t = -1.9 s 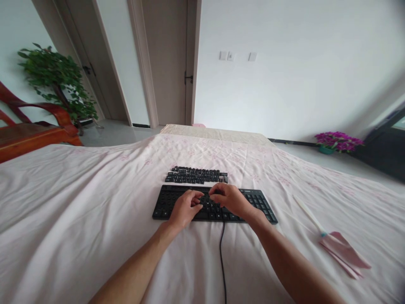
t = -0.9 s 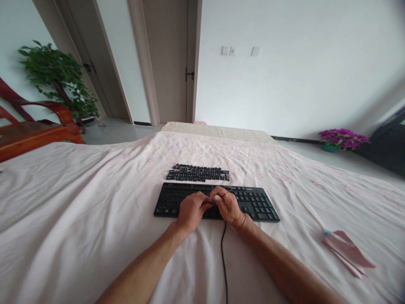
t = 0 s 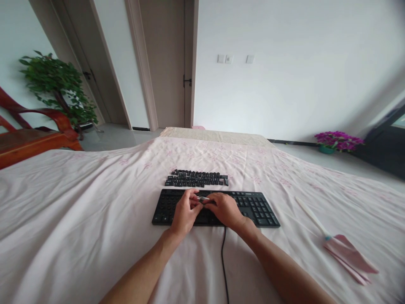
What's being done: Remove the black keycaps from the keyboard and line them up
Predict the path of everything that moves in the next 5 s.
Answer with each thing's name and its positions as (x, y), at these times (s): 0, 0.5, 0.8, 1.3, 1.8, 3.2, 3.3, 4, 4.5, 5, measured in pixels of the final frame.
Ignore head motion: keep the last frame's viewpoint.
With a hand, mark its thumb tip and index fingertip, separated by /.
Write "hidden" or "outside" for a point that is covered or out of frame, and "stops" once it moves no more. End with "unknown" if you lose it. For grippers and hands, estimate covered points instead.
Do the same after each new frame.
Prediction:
wire keycap puller: (208, 199) (217, 180) (216, 182) (219, 180) (216, 200) (218, 192) (215, 195) (222, 181) (220, 180) (220, 176)
black keycap: (201, 199) (208, 185) (207, 186) (207, 187) (207, 187) hidden hidden hidden hidden hidden
black keycap: hidden hidden hidden hidden hidden (212, 199) (208, 196) (214, 187) stops
left hand: (201, 205)/(198, 192) (199, 205)/(201, 195) (198, 205)/(202, 197) (200, 206)/(204, 200) (209, 217)/(210, 209) (210, 209)/(209, 195) (209, 209)/(207, 192) (207, 207)/(206, 191) (206, 208)/(209, 198) (207, 208)/(209, 200)
right hand: (207, 205)/(205, 204) (211, 183)/(210, 184) (210, 185)/(209, 185) (217, 177)/(211, 187) (214, 200)/(210, 208) (219, 192)/(213, 193) (213, 198)/(212, 203) (217, 185)/(216, 187) (215, 184)/(214, 184) (216, 175)/(216, 183)

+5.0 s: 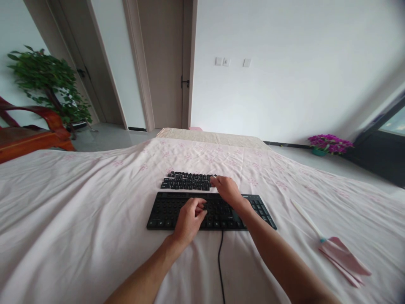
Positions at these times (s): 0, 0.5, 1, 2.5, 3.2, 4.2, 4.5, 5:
wire keycap puller: (217, 178) (222, 200) (226, 207) (226, 210) (226, 209) (215, 204) (220, 187) (218, 183)
black keycap: hidden hidden hidden hidden hidden (208, 204) (213, 189) (211, 188)
left hand: (203, 212)/(206, 203) (209, 220)/(212, 207) (216, 221)/(215, 216) (214, 220)/(217, 215) (219, 218)/(219, 217) (207, 207)/(203, 192) (205, 204)/(201, 189) (204, 204)/(205, 193)
right hand: (212, 177)/(212, 185) (218, 198)/(217, 208) (217, 215)/(214, 218) (217, 211)/(216, 216) (220, 207)/(220, 217) (211, 206)/(209, 206) (216, 191)/(214, 191) (214, 186)/(214, 187)

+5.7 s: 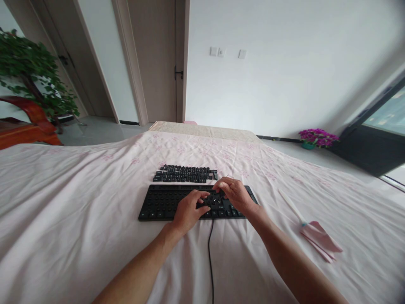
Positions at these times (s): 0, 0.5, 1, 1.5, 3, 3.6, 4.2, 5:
wire keycap puller: (221, 186) (230, 190) (222, 198) (225, 198) (218, 195) (222, 176) (223, 176) (229, 174)
black keycap: hidden hidden hidden hidden (211, 194) (215, 179) stops
left hand: (207, 208)/(209, 195) (209, 214)/(212, 201) (215, 214)/(215, 203) (219, 206)/(218, 207) (211, 200)/(206, 186) (204, 195)/(205, 184) (204, 195)/(208, 188) (200, 187)/(206, 186)
right hand: (219, 182)/(214, 191) (228, 183)/(223, 186) (214, 195)/(214, 201) (219, 196)/(221, 204) (217, 197)/(216, 198) (215, 178)/(216, 179) (218, 180)/(216, 180) (225, 174)/(224, 176)

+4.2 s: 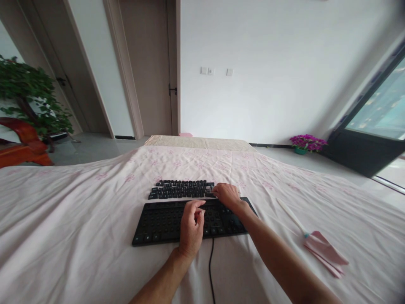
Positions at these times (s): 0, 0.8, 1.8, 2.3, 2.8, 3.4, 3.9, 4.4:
black wired keyboard: (197, 220) (197, 220) (197, 222) (198, 220) (197, 219) (205, 217) stops
wire keycap puller: (220, 189) (226, 187) hidden hidden hidden (201, 196) (145, 223) (140, 219)
left hand: (201, 212)/(204, 203) (197, 204)/(202, 202) (140, 202)/(144, 198) (144, 205)/(145, 198) (143, 203)/(146, 198) (138, 212)/(144, 210) (134, 231)/(141, 221) (136, 250)/(142, 229)
right hand: (215, 193)/(213, 193) (221, 187)/(221, 189) (242, 196)/(242, 200) (241, 196)/(242, 199) (243, 196)/(242, 200) (197, 188)/(194, 191) (137, 227)/(140, 227) (129, 227)/(128, 231)

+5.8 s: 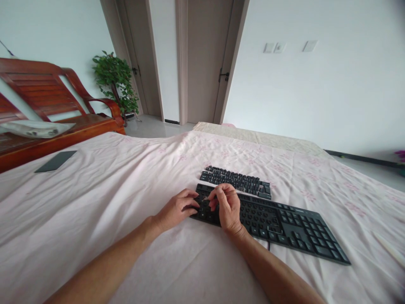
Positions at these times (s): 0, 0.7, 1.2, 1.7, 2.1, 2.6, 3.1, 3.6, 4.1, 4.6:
wire keycap puller: (218, 194) (210, 196) (214, 195) (228, 195) (240, 207) (236, 210) (242, 206) (226, 206) (212, 204) (212, 212)
black keycap: (205, 201) (196, 198) (200, 193) (205, 170) (216, 159) stops
left hand: (197, 211)/(200, 209) (195, 198)/(195, 199) (197, 197)/(198, 191) (205, 171)/(206, 169) (214, 159)/(215, 158) (214, 162)/(215, 161) (214, 158)/(214, 159) (201, 199)/(205, 199) (207, 216)/(206, 215) (207, 217)/(203, 217)
right hand: (220, 188)/(218, 191) (201, 198)/(202, 198) (203, 197)/(204, 194) (222, 191)/(216, 188) (233, 205)/(225, 202) (229, 207)/(222, 204) (236, 204)/(230, 199) (215, 209)/(215, 208) (204, 210)/(206, 210) (204, 217)/(204, 217)

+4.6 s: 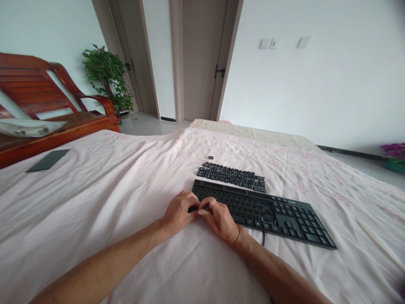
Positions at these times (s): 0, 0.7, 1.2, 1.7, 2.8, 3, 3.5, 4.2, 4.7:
wire keycap puller: (209, 206) (214, 208) (217, 203) (223, 185) (230, 187) (230, 189) (236, 192) stops
black keycap: hidden hidden (203, 215) (218, 194) (222, 188) (222, 188) (218, 187) (219, 188) (218, 191)
left hand: (203, 211)/(200, 211) (202, 213)/(201, 211) (203, 215)/(203, 212) (205, 196)/(206, 194) (220, 189)/(227, 184) (221, 191)/(228, 182) (219, 191)/(214, 184) (217, 191)/(222, 186) (210, 189)/(224, 183)
right hand: (201, 210)/(200, 211) (205, 213)/(204, 213) (209, 208)/(209, 208) (222, 188)/(218, 194) (229, 186)/(224, 194) (229, 187)/(223, 195) (227, 188)/(224, 195) (226, 188)/(222, 191) (220, 188)/(220, 193)

